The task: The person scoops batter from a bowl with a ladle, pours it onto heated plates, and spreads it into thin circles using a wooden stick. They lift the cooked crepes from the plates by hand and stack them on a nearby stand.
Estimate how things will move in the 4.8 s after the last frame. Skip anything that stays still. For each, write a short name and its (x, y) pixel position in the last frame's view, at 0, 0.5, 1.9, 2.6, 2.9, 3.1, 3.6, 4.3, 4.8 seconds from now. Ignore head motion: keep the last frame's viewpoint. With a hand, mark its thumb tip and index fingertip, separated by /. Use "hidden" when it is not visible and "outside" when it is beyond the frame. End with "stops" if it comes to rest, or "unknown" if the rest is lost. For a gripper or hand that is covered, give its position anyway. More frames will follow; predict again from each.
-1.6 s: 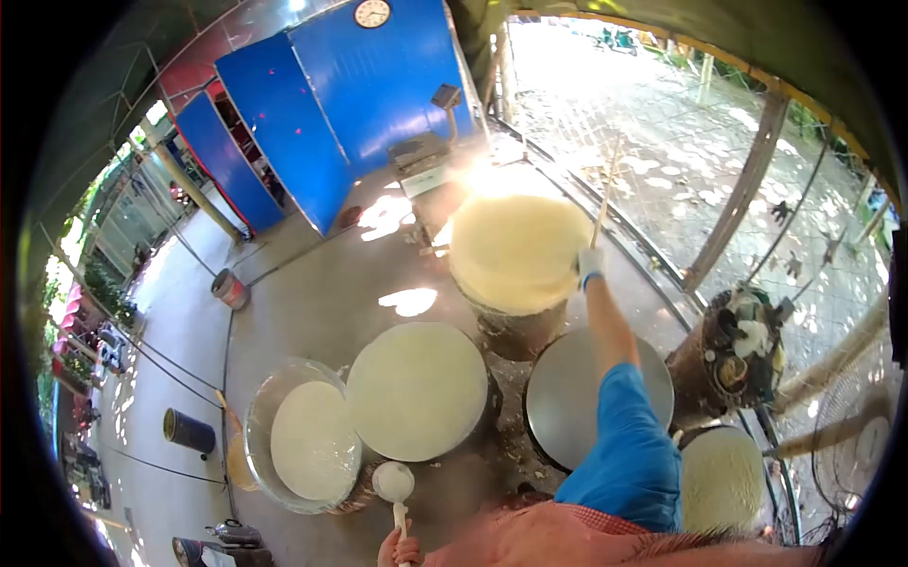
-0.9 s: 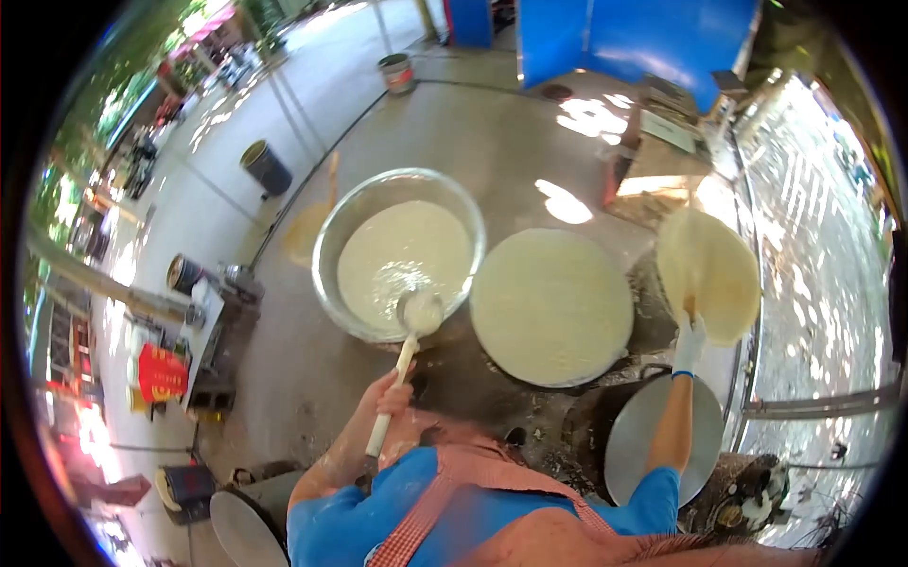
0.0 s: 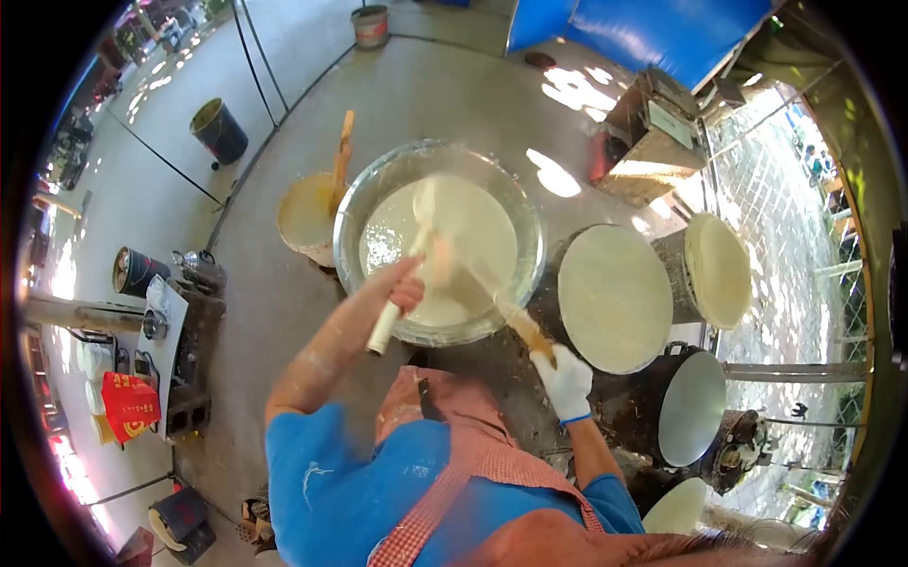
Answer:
metal ladle with pale handle: (418, 248) (404, 101) (710, 388) (663, 374) (654, 373) (660, 382) (631, 414) (587, 413) (591, 421)
long flat wooden stick: (504, 305) (561, 187) (704, 461) (707, 458) (711, 462) (714, 424) (725, 446) (707, 427) (725, 401)
left hand: (416, 257)/(424, 258) (373, 196)/(386, 156) (688, 390)/(708, 382) (637, 385)/(655, 372) (627, 384)/(644, 370) (635, 398)/(650, 380) (616, 439)/(625, 418) (571, 445)/(576, 422) (578, 452)/(584, 432)
right hand: (535, 356)/(550, 354) (587, 320)/(581, 310) (672, 500)/(678, 495) (685, 458)/(686, 456) (695, 476)/(695, 471) (692, 456)/(689, 450) (711, 467)/(710, 461) (704, 456)/(700, 450) (717, 440)/(714, 435)

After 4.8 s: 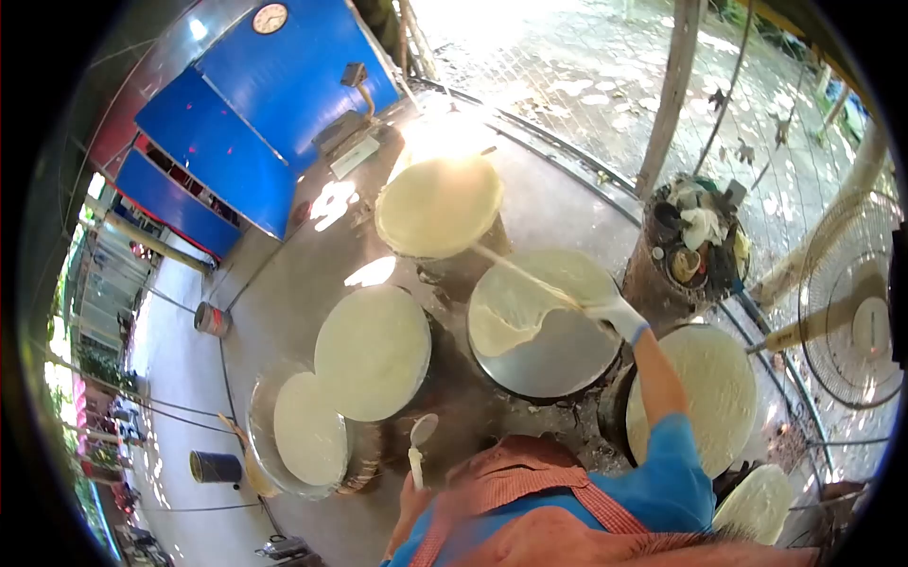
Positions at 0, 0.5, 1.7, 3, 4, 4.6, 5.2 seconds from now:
metal ladle with pale handle: (414, 456) (410, 473) (358, 483) (427, 477) (403, 426) (481, 384) (476, 471)
long flat wooden stick: (536, 281) (506, 304) (551, 403) (612, 325) (571, 367) (536, 405) (526, 512)
left hand: (428, 486)/(421, 467) (423, 504)/(415, 484) (349, 510)/(363, 494) (413, 494)/(411, 495) (398, 442)/(386, 452) (482, 395)/(468, 409) (461, 484)/(477, 482)
right hand: (590, 312)/(585, 310) (577, 319)/(572, 320) (547, 453)/(555, 448) (613, 345)/(613, 345) (586, 405)/(592, 395) (541, 456)/(552, 449) (513, 549)/(533, 543)

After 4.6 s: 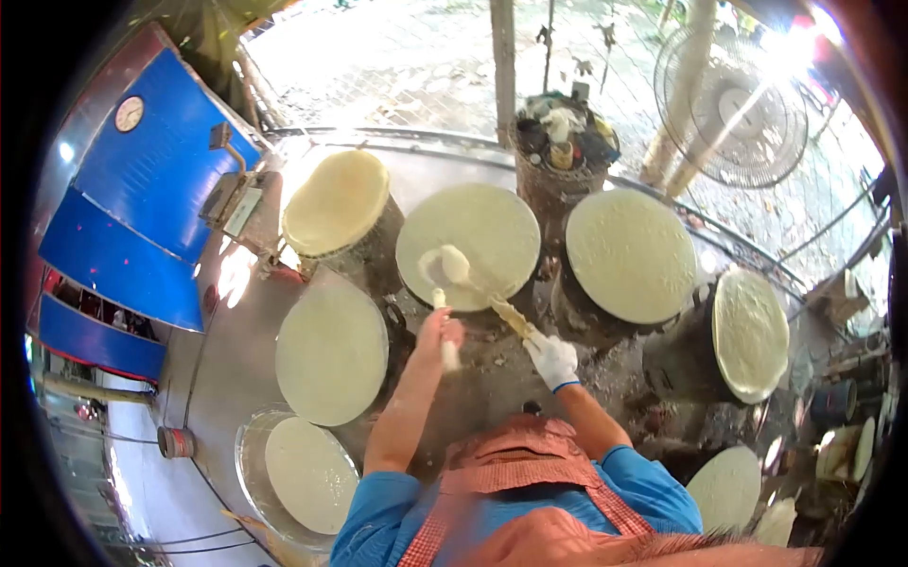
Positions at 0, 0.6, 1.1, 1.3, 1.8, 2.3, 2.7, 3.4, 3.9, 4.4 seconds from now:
metal ladle with pale handle: (440, 301) (480, 385) (628, 450) (644, 437) (625, 387) (634, 373) (629, 372) (680, 455) (663, 455) (612, 456)
long flat wooden stick: (497, 303) (548, 391) (709, 473) (737, 478) (807, 375) (811, 316) (858, 306) (835, 511) (781, 510) (779, 498)
wrinkled pale crepe: (751, 333) (751, 333) (751, 333) (751, 333) (751, 333) (748, 333) (784, 333) (774, 558) (758, 555) (758, 555)
left hand: (446, 311)/(440, 329) (474, 404)/(487, 397) (610, 448)/(625, 465) (625, 438)/(638, 451) (611, 390)/(613, 394) (620, 384)/(629, 384) (616, 378)/(623, 381) (670, 453)/(676, 458) (662, 457)/(667, 461) (594, 459)/(604, 463)
right hand: (528, 345)/(533, 335) (562, 438)/(575, 421) (671, 524)/(680, 522) (691, 513)/(698, 517) (768, 400)/(766, 404) (787, 367)/(786, 369) (824, 365)/(822, 369) unknown

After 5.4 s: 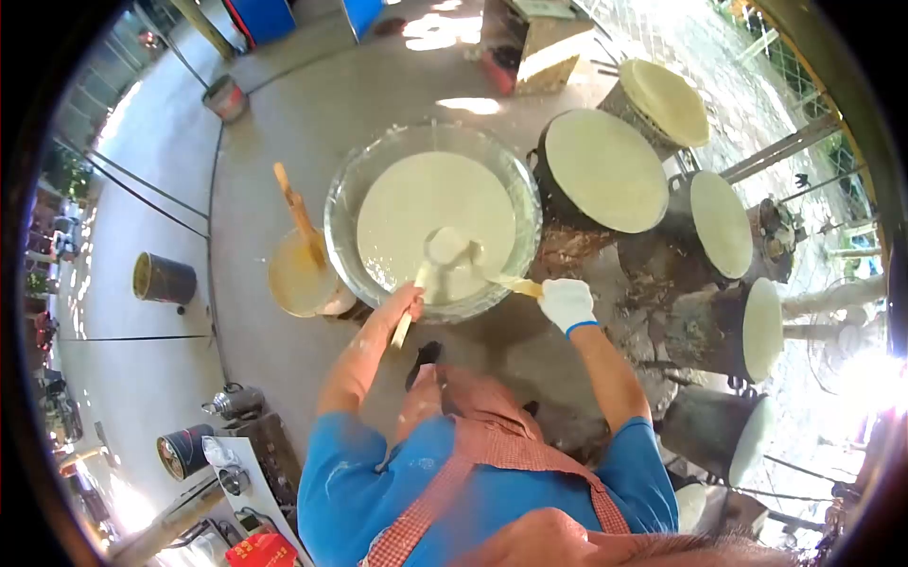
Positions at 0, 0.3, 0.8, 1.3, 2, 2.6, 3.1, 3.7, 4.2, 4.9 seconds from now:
metal ladle with pale handle: (423, 276) (419, 275) (366, 60) (494, 173) outside outside (589, 545) (590, 542) (593, 502) (582, 486)
long flat wooden stick: (508, 282) (478, 294) (570, 140) (550, 287) outside outside outside outside outside outside
left hand: (422, 289)/(423, 288) (426, 273)/(418, 278) (354, 97)/(392, 77) (461, 197)/(466, 201) outside outside (584, 523)/(597, 538) (584, 524)/(596, 536) (571, 490)/(592, 493) (553, 487)/(569, 483)
right hand: (546, 295)/(552, 295) (515, 336)/(532, 340) (592, 267)/(618, 254) (544, 378)/(544, 376) outside outside outside outside outside outside

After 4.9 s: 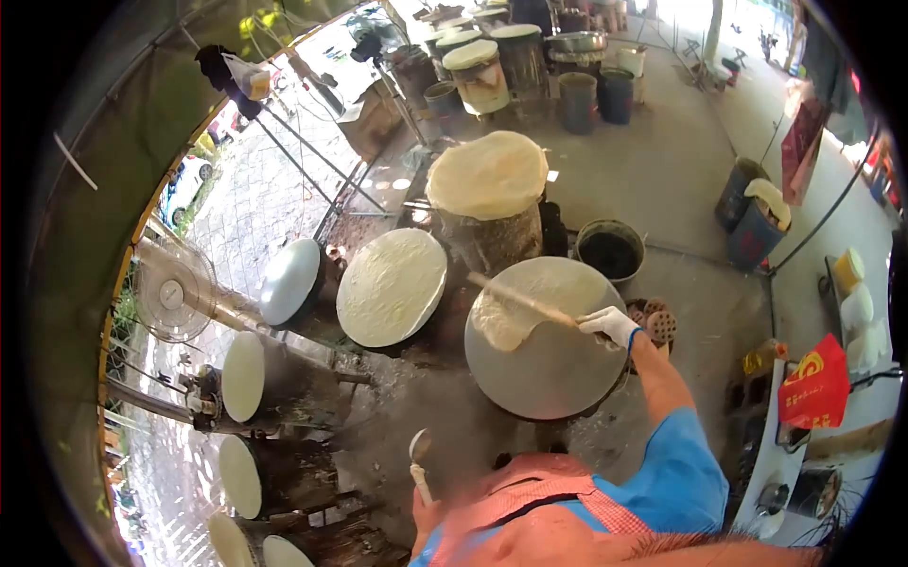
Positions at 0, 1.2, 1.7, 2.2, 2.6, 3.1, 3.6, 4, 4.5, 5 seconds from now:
metal ladle with pale handle: (418, 475) (393, 486) (366, 496) (348, 511) (378, 504) (414, 488) (408, 497) (387, 496) (400, 487) (467, 392)
long flat wooden stick: (532, 303) (609, 422) (528, 431) (556, 418) (582, 402) (557, 426) (612, 319) (567, 396) (583, 368) (612, 404)
left hand: (439, 499)/(428, 484) (408, 515)/(392, 495) (371, 526)/(365, 500) (350, 540)/(358, 518) (374, 530)/(385, 513) (410, 510)/(420, 498) (413, 515)/(411, 518) (388, 513)/(391, 506) (394, 505)/(405, 493) (475, 404)/(468, 408)
right hand: (584, 327)/(579, 322) (678, 456)/(675, 455) (536, 482)/(546, 473) (555, 470)/(563, 461) (580, 444)/(586, 436) (571, 458)/(578, 449) (613, 374)/(613, 366) (567, 432)/(571, 422) (596, 403)/(600, 391) (610, 445)/(617, 435)

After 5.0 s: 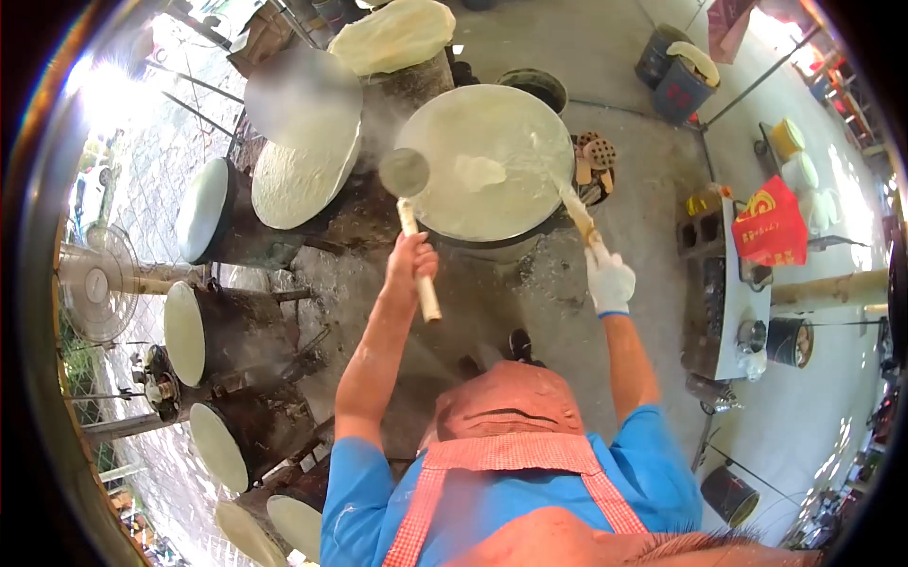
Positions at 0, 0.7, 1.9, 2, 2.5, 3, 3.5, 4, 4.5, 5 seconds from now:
metal ladle with pale handle: (409, 220) (367, 314) (391, 470) (404, 496) (482, 531) outside outside (251, 540) (167, 267) (179, 214)
long flat wooden stick: (573, 207) (426, 244) (397, 337) (374, 379) (412, 537) (395, 564) outside (242, 480) (220, 193) (197, 174)
left hand: (421, 231)/(414, 238) (367, 329)/(378, 318) (401, 480)/(399, 465) (414, 503)/(411, 491) (481, 527)/(481, 526) outside outside (262, 541)/(256, 535) (173, 274)/(175, 275) (186, 230)/(178, 217)
right hand: (583, 253)/(589, 241) (485, 319)/(492, 292) (436, 317)/(436, 306) (405, 358)/(398, 343) (391, 529)/(383, 523) (374, 540)/(366, 537) outside (243, 433)/(249, 427) (244, 185)/(253, 178) (213, 189)/(218, 180)

